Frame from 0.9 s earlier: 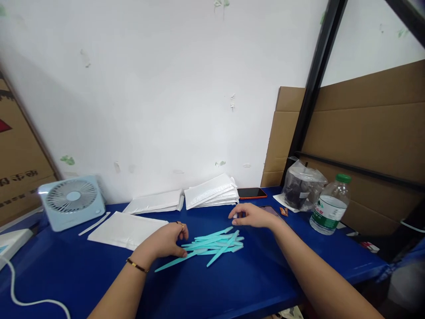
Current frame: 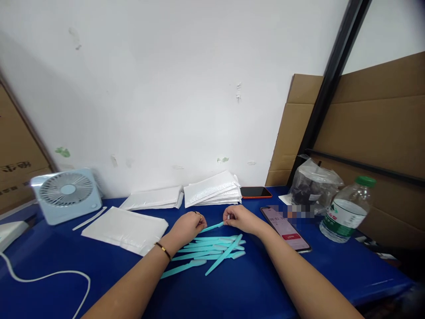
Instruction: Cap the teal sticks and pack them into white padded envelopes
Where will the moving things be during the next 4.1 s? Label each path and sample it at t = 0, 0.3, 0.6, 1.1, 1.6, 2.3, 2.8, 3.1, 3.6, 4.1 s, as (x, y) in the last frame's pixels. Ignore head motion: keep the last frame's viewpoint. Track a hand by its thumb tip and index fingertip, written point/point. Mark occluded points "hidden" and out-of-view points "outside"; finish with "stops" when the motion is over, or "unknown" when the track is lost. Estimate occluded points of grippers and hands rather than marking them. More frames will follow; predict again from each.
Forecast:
teal stick: (209, 229) (204, 224) (201, 224) (200, 224) (199, 225) (199, 225) hidden hidden hidden hidden
teal stick: (216, 238) (216, 238) (216, 238) (201, 222) hidden hidden hidden hidden hidden hidden
teal stick: (224, 255) (224, 255) (224, 255) (224, 255) (221, 252) (201, 228) hidden hidden hidden hidden
teal stick: hidden hidden hidden (215, 239) (215, 239) (215, 239) (210, 227) (203, 224) (206, 223) hidden
teal stick: hidden hidden hidden hidden hidden hidden (217, 238) (217, 238) (212, 228) (204, 226)
clear plastic cap: hidden hidden hidden (239, 239) (239, 242) (234, 228) hidden hidden hidden hidden
clear plastic cap: hidden hidden hidden hidden hidden hidden (234, 236) (234, 236) (228, 228) (229, 227)
left hand: (207, 224)/(206, 229) (201, 223)/(201, 226) (204, 226)/(202, 226) (199, 224)/(198, 226) (217, 241)/(212, 241) (206, 235)/(203, 233) (205, 227)/(200, 234) (199, 227)/(198, 222) (207, 232)/(200, 237) (198, 227)/(199, 223)
right hand: (226, 224)/(226, 223) (228, 223)/(228, 223) (227, 239)/(227, 233) (228, 225)/(231, 224) (243, 246)/(243, 239) (235, 241)/(234, 235) (234, 227)/(234, 226) stops

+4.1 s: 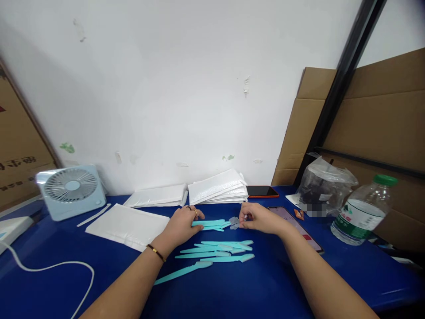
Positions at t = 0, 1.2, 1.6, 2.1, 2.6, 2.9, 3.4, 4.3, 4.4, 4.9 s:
teal stick: (184, 271) (184, 271) (184, 271) (184, 271) (184, 271) (184, 271) (184, 271) (184, 271) (184, 271) (195, 270)
teal stick: (226, 243) (204, 216) (206, 216) hidden hidden hidden hidden hidden hidden hidden
teal stick: (223, 247) (218, 236) (215, 234) hidden hidden hidden hidden hidden hidden hidden
teal stick: hidden (207, 251) (207, 251) (204, 226) hidden hidden hidden hidden hidden hidden
teal stick: hidden (219, 249) (219, 249) (219, 249) (217, 238) (210, 229) hidden hidden hidden hidden
teal stick: (203, 255) (203, 255) (203, 255) (203, 255) (203, 255) (203, 255) (213, 238) hidden hidden hidden
teal stick: (228, 259) (228, 259) (228, 259) (228, 259) (228, 259) (228, 259) (228, 259) (221, 232) (216, 233) (214, 235)
left hand: (204, 225)/(204, 221) (211, 234)/(208, 239) (213, 245)/(208, 242) (207, 230)/(203, 229) (210, 241)/(206, 241) (208, 234)/(207, 228) (215, 244)/(210, 242) (218, 236)/(212, 239) (212, 231)/(207, 233) (193, 274)/(193, 268)
right hand: (242, 229)/(243, 226) (241, 237)/(241, 235) (233, 245)/(233, 239) (237, 230)/(240, 227) (238, 240)/(240, 237) (232, 242)/(232, 237) (231, 241)/(230, 238) (240, 234)/(240, 233) (241, 228)/(241, 227) (235, 235)/(233, 236)

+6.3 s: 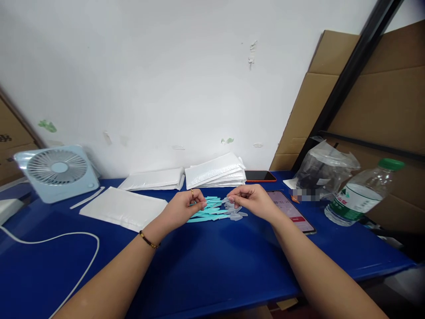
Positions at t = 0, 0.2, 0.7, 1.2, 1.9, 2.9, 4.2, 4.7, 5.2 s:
teal stick: (197, 205) (198, 205) (199, 204) (202, 206) (214, 197) stops
teal stick: hidden hidden hidden hidden hidden (206, 207) (215, 200) stops
teal stick: hidden hidden hidden hidden hidden hidden (210, 213) (204, 206) (203, 206)
clear plastic cap: (226, 200) (224, 202) (222, 197) (216, 203) (225, 195) hidden hidden hidden hidden
left hand: (207, 204)/(204, 207) (207, 204)/(204, 207) (207, 203)/(204, 205) (211, 205)/(207, 209) (219, 235)/(216, 209) (202, 208)/(198, 211) (203, 213)/(201, 215) (200, 206)/(199, 209) (200, 204)/(198, 208)
right hand: (231, 199)/(228, 200) (229, 200)/(226, 200) (229, 201)/(225, 195) (223, 206)/(219, 202) (230, 195)/(229, 193) (232, 203)/(231, 203) (236, 205)/(230, 205) (233, 208)/(230, 209) (231, 207)/(229, 205)

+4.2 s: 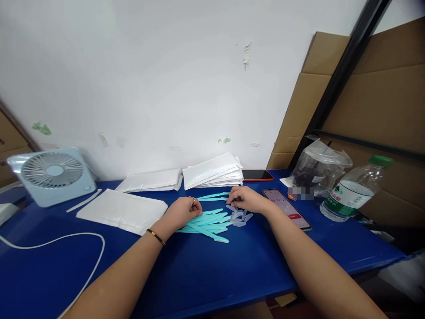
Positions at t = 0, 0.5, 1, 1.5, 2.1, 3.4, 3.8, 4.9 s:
teal stick: (208, 213) (202, 206) (201, 206) (204, 206) (209, 204) hidden hidden hidden
teal stick: hidden hidden hidden hidden (209, 216) (209, 204) (209, 201) (213, 197)
left hand: (201, 213)/(200, 215) (198, 206)/(197, 209) (198, 204)/(196, 208) (199, 205)/(199, 206) (205, 207)/(205, 208) (208, 203)/(206, 209) (207, 202)/(206, 206) (209, 215)/(208, 219)
right hand: (234, 204)/(227, 204) (231, 208)/(228, 208) (229, 206)/(227, 204) (223, 205)/(221, 205) (237, 199)/(233, 199) (229, 190)/(233, 193) (231, 187)/(236, 190) (241, 201)/(234, 197)

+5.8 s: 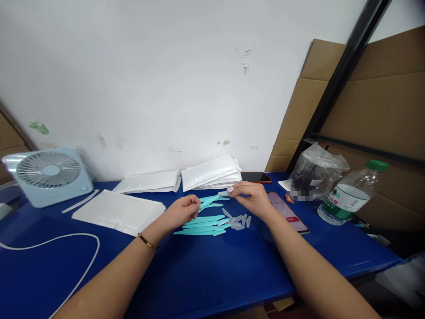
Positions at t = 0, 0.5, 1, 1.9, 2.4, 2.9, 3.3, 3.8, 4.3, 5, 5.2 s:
teal stick: hidden hidden (207, 219) (205, 215) (207, 207) (210, 206) hidden hidden hidden hidden hidden
teal stick: hidden hidden hidden hidden (207, 219) (209, 217) (207, 214) (207, 214) (208, 208) hidden hidden
teal stick: hidden hidden hidden hidden hidden hidden (205, 220) (205, 220) (205, 220) (208, 214) (210, 209)
clear plastic cap: hidden hidden hidden hidden hidden (230, 220) (229, 211) (227, 210) (220, 208) hidden hidden
left hand: (202, 206)/(200, 210) (204, 206)/(201, 210) (202, 205)/(202, 198) (195, 214)/(194, 220) (201, 208)/(202, 209) (203, 217)/(202, 221) (200, 215)/(200, 217) (198, 213)/(194, 219) (201, 211)/(201, 212) (204, 214)/(203, 216) (204, 215)/(202, 213)
right hand: (234, 195)/(229, 200) (225, 202)/(221, 208) (223, 202)/(220, 199) (228, 210)/(227, 210) (224, 205)/(220, 205) (233, 220)/(231, 218) (233, 213)/(231, 214) (231, 209)/(228, 211) (230, 208)/(227, 208) (222, 213)/(219, 212) (233, 209)/(230, 208)

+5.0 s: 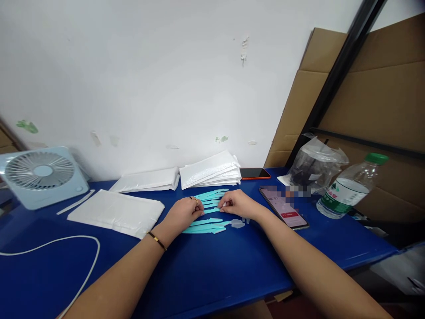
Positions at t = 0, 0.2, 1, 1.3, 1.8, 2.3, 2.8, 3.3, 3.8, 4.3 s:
teal stick: (205, 222) (205, 222) (206, 213) (206, 213) (209, 213) (208, 207) (210, 206) hidden hidden hidden
teal stick: hidden hidden (202, 227) (202, 227) (202, 227) (202, 227) (203, 225) (206, 208) (207, 205) (209, 205)
clear plastic cap: hidden hidden (229, 205) (230, 205) (224, 211) (217, 206) hidden hidden hidden hidden
clear plastic cap: hidden hidden hidden hidden hidden (237, 223) (234, 224) (227, 208) (218, 203) hidden
left hand: (203, 212)/(202, 213) (203, 212)/(201, 211) (202, 215)/(201, 216) (203, 215)/(202, 216) (205, 213)/(204, 215) (205, 209)/(205, 209) (207, 225)/(203, 226) (205, 208)/(202, 211) (205, 206)/(201, 209) (208, 221)/(207, 216)
right hand: (221, 210)/(218, 209) (233, 206)/(229, 205) (233, 209)/(232, 208) (234, 211)/(231, 207) (227, 212)/(224, 210) (221, 208)/(219, 206) (239, 227)/(237, 222) (230, 209)/(230, 208) (224, 206)/(224, 204) (231, 214)/(228, 211)

